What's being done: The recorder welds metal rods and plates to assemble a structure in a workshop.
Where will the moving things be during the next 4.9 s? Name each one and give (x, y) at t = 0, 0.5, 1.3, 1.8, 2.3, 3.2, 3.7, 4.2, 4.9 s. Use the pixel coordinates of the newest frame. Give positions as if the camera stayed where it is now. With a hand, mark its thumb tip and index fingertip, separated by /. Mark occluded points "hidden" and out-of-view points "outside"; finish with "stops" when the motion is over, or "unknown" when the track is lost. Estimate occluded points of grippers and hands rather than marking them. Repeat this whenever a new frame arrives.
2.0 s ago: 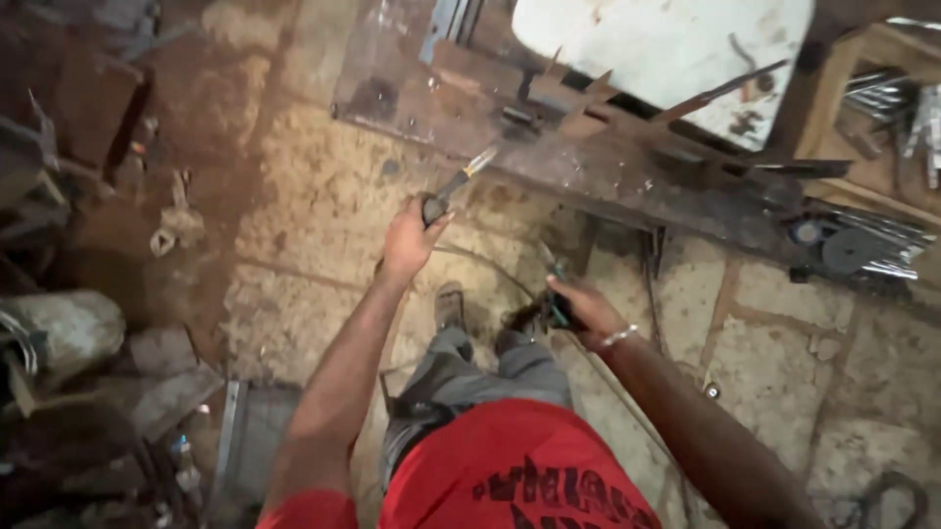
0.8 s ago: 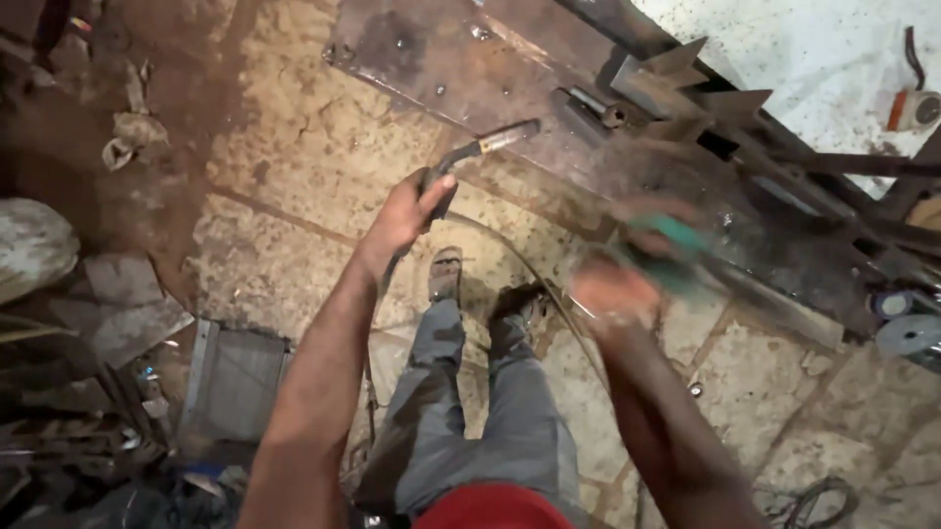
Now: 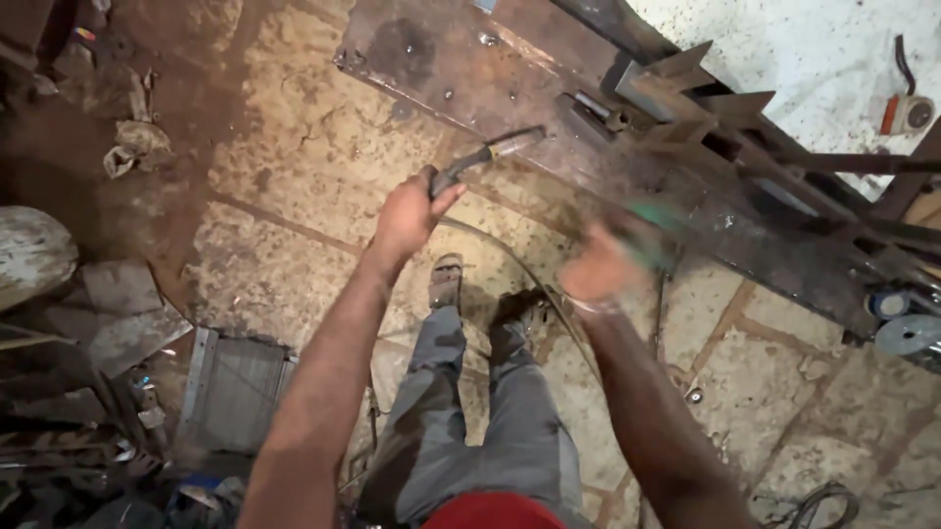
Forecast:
MIG welding torch: (462, 165) (479, 192) (497, 158) (531, 209) (446, 299) (744, 470) (649, 454) (569, 283) (629, 301)
green-handled pliers: (647, 228) (560, 173) (712, 165) (597, 192) (819, 434) hidden hidden outside outside
left hand: (463, 186)/(440, 185) (454, 212)/(459, 178) (510, 198)/(452, 185) (544, 255)/(492, 227) (428, 330)/(454, 306) (753, 467)/(782, 442) (607, 475)/(720, 392) (555, 317)/(590, 301) (605, 305)/(546, 316)
right hand: (565, 202)/(556, 212) (554, 214)/(555, 229) (652, 167)/(636, 183) (592, 229)/(594, 221) (759, 467)/(759, 432) unknown

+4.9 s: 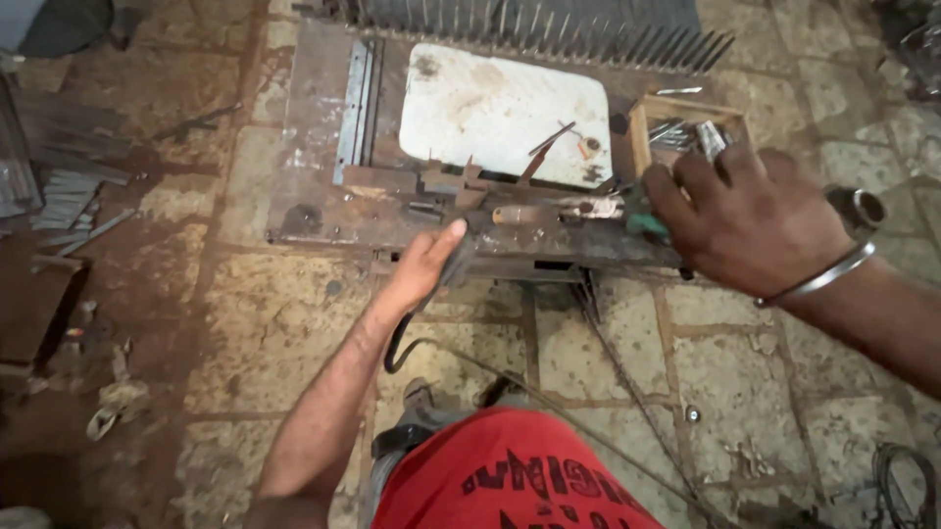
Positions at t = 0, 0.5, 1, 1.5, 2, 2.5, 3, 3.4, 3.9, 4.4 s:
MIG welding torch: (470, 228) (304, 327) (253, 400) (486, 285) (685, 380) (652, 310) (654, 285) (643, 287) hidden hidden
green-handled pliers: (629, 209) (586, 208) (468, 250) (518, 245) stops
left hand: (456, 230)/(443, 265) (290, 331)/(310, 334) (291, 394)/(294, 387) (515, 303)/(504, 289) (645, 271)/(633, 231) (618, 304)/(615, 282) (614, 340)/(612, 320) (591, 350)/(584, 327) (573, 342)/(558, 321) (563, 341)/(553, 318)
right hand: (670, 207)/(675, 169) (581, 215)/(609, 186) (469, 265)/(486, 241) (488, 362)/(491, 317) (680, 394)/(654, 387) (652, 322)/(638, 329) (654, 284)/(651, 293) (638, 281)/(634, 295) (632, 285)/(631, 287) (637, 289)/(635, 293)

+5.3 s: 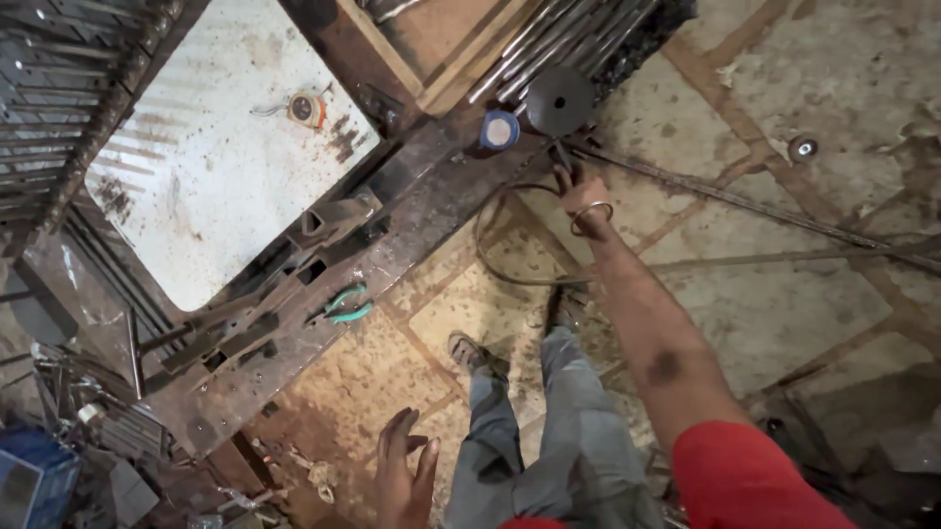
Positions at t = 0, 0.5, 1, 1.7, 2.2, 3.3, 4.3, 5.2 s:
MIG welding torch: (562, 159) (723, 246) (737, 300) (448, 100) outside outside (75, 354) (222, 204)
left hand: (433, 441)/(414, 412) (434, 442)/(414, 408) (429, 439)/(401, 399) (258, 477)/(218, 469) (185, 463)/(159, 450) (222, 485)/(200, 485) (178, 513)/(156, 502) (205, 509)/(190, 502)
right hand: (558, 169)/(573, 163) (679, 265)/(673, 269) (699, 311)/(629, 264) unknown

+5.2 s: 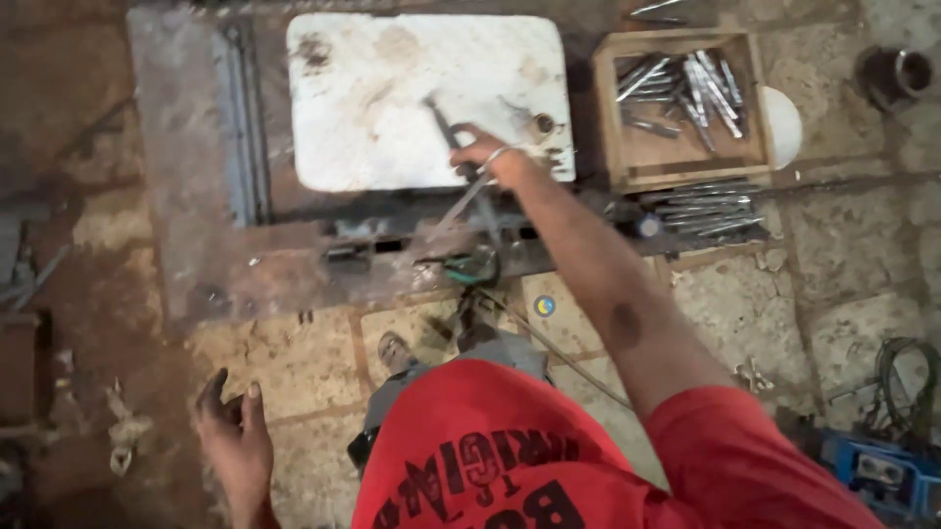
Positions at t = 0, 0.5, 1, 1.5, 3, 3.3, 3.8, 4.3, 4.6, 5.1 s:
MIG welding torch: (454, 144) (418, 155) (418, 155) (418, 155) (418, 155) (418, 155) (505, 216) (275, 476) (206, 396) (191, 301)
short steel rod: hidden hidden hidden (622, 206) (314, 234) (309, 235) (308, 242) (303, 239) (306, 243) (310, 248)
left hand: (252, 389)/(222, 375) (309, 349)/(273, 332) (320, 301)/(281, 274) (266, 206)/(242, 187) (315, 250)/(319, 228) (307, 250)/(316, 232) (303, 249)/(316, 234) (293, 256)/(300, 235) (302, 259)/(306, 226) (295, 256)/(321, 248)
right hand: (450, 159)/(449, 129) (628, 124)/(638, 115) (619, 136)/(623, 131) (633, 191)/(634, 186) (515, 241)/(513, 238) (440, 197)/(449, 164) (512, 230)/(529, 220) (254, 488)/(264, 471) (169, 408)/(190, 399) (156, 309)/(184, 310)

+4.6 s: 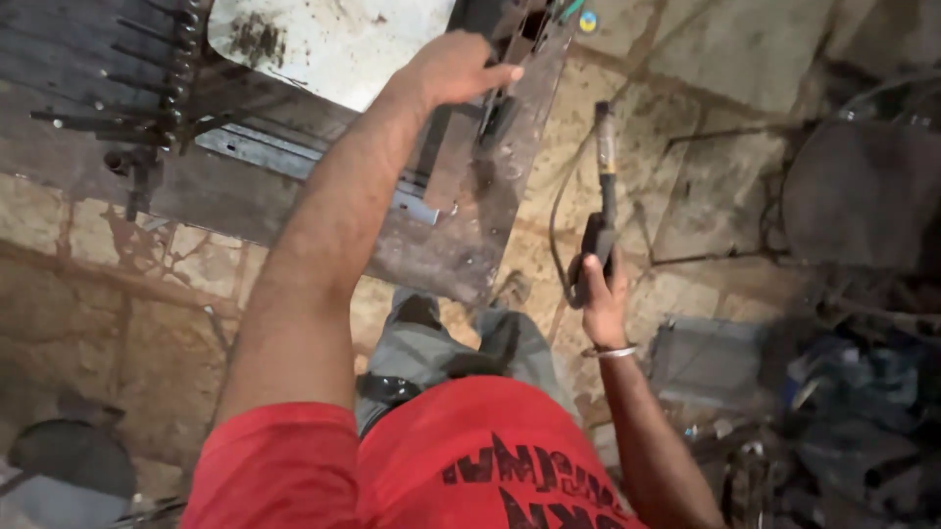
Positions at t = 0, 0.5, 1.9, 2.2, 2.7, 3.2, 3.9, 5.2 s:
MIG welding torch: (603, 220) (493, 215) (480, 171) (479, 170) (477, 169) (475, 169) (475, 170) (308, 146)
left hand: (517, 80)/(474, 78) (507, 92)/(510, 65) (501, 90)/(495, 81) (497, 87)/(495, 78) (495, 89)/(488, 80) (491, 89)/(487, 81) (495, 88)/(491, 82) (499, 88)/(470, 84)
right hand: (594, 256)/(588, 247) (489, 243)/(493, 235) (477, 196)/(494, 201) (477, 197)/(493, 202) (474, 195)/(493, 199) (472, 196)/(492, 202) (472, 196)/(492, 197) (466, 165)/(477, 159)

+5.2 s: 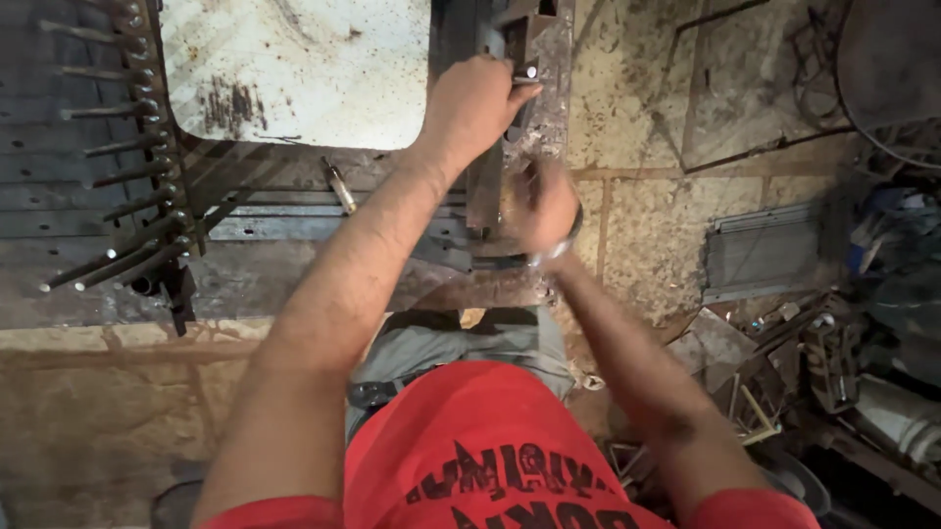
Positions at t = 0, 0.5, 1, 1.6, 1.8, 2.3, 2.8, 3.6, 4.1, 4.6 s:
MIG welding torch: (346, 198) (346, 198) (346, 198) (346, 198) (346, 198) (423, 249) (527, 297) (471, 220) (435, 187) (373, 165)
dark metal plate: (526, 184) (572, 88) (523, 77) (505, 77) (505, 80) (527, 67) (539, 65) (561, 60) (521, 67) (521, 67)
left hand: (541, 89)/(500, 91) (538, 87)/(504, 86) (530, 93)/(504, 76) (525, 100)/(502, 77) (522, 93)/(510, 61) (529, 102)/(510, 66) unknown
right hand: (515, 177)/(525, 166) (558, 103)/(578, 101) (562, 65)/(547, 47) (525, 84)/(519, 43) (519, 97)/(492, 36) (431, 281)/(422, 227) (533, 328)/(555, 289) (493, 263)/(526, 244) (475, 252)/(514, 251) (416, 237)/(454, 219)

